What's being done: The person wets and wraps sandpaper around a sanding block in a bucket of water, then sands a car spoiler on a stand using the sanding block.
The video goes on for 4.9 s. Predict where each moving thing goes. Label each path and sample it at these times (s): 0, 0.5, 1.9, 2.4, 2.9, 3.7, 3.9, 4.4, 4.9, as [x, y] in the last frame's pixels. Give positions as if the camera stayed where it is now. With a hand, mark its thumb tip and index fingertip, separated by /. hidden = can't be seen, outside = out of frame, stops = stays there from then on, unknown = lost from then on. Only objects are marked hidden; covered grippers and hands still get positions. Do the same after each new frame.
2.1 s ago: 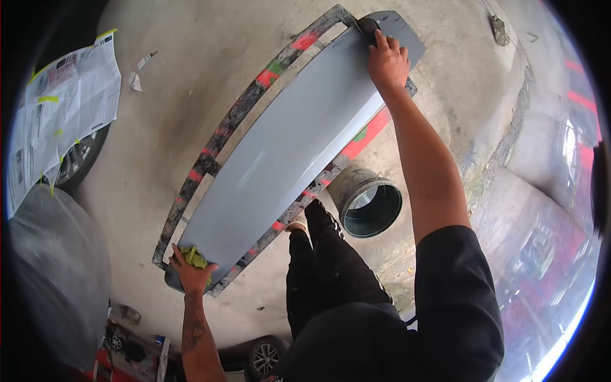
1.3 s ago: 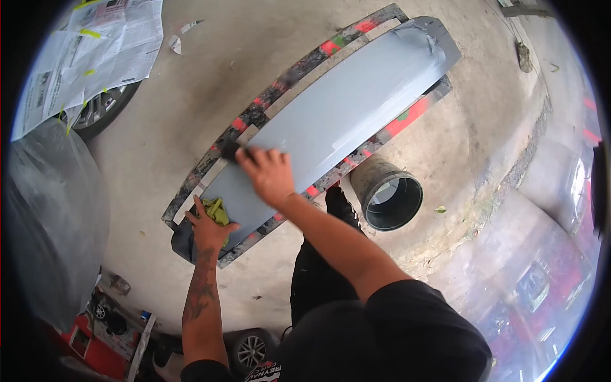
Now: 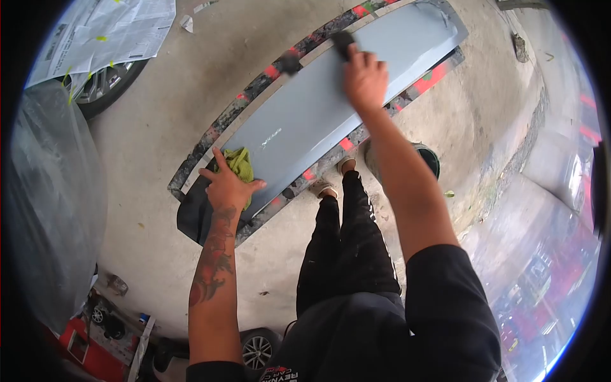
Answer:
black sanding block wrapped in sandpaper: [345, 46] [351, 53] [332, 95] [391, 61] [435, 37] [403, 40] [433, 13] [445, 14] [449, 19]
right hand: [348, 66]/[351, 46] [353, 75]/[354, 55] [343, 118]/[342, 96] [395, 82]/[400, 63] [435, 53]/[440, 38] [408, 61]/[410, 40] [435, 27]/[438, 14] [445, 26]/[451, 16] [449, 30]/[455, 22]

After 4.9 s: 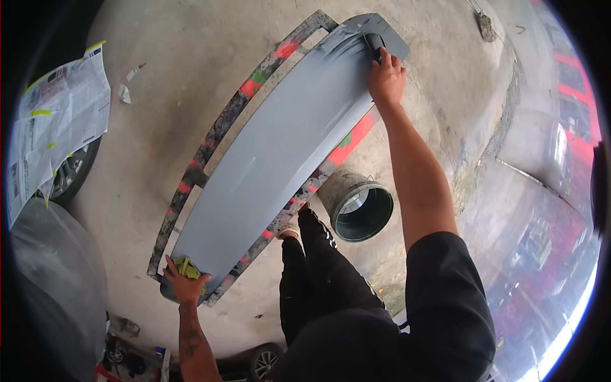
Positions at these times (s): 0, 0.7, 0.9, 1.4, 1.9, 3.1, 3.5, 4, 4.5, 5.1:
black sanding block wrapped in sandpaper: [375, 47] [278, 115] [341, 39] [321, 38] [187, 199] [219, 166] [225, 165] [223, 155] [229, 151] [209, 203]
right hand: [375, 63]/[383, 48] [299, 130]/[292, 109] [343, 55]/[348, 37] [325, 56]/[329, 36] [208, 211]/[194, 199] [226, 184]/[224, 166] [233, 181]/[230, 162] [231, 172]/[229, 153] [237, 168]/[236, 149] [225, 219]/[217, 204]

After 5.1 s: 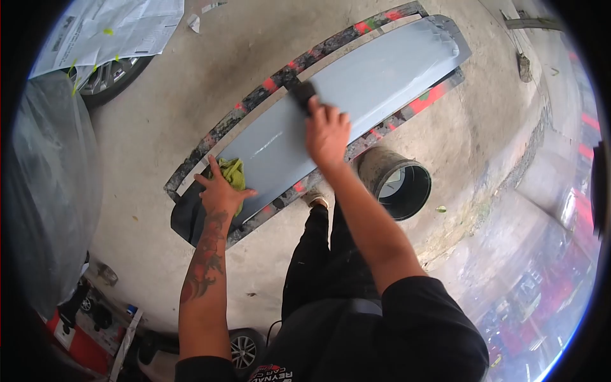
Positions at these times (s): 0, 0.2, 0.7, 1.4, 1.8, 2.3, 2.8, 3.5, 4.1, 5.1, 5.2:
black sanding block wrapped in sandpaper: [305, 96] [296, 111] [298, 136] [412, 65] [408, 68] [436, 55] [390, 52] [418, 21] [344, 50] [334, 67] [267, 116]
right hand: [312, 120]/[315, 98] [316, 132]/[306, 112] [321, 156]/[307, 137] [410, 82]/[419, 67] [411, 88]/[418, 69] [437, 72]/[442, 57] [400, 72]/[399, 55] [417, 35]/[423, 24] [347, 71]/[351, 51] [330, 87]/[338, 67] [281, 137]/[275, 115]

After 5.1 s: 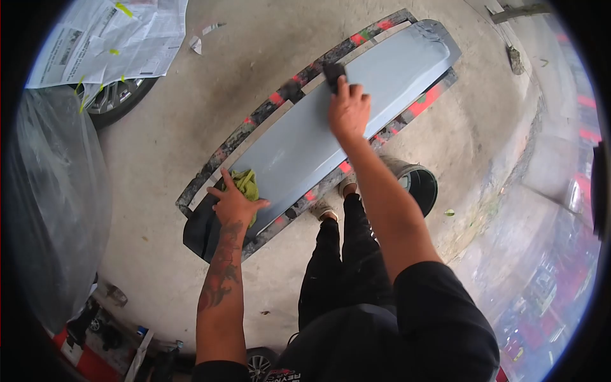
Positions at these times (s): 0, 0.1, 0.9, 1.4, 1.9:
black sanding block wrapped in sandpaper: [335, 77] [277, 127] [361, 87] [361, 96] [396, 76]
right hand: [334, 97]/[339, 77] [290, 146]/[284, 125] [361, 106]/[368, 88] [365, 117]/[368, 98] [397, 94]/[402, 77]

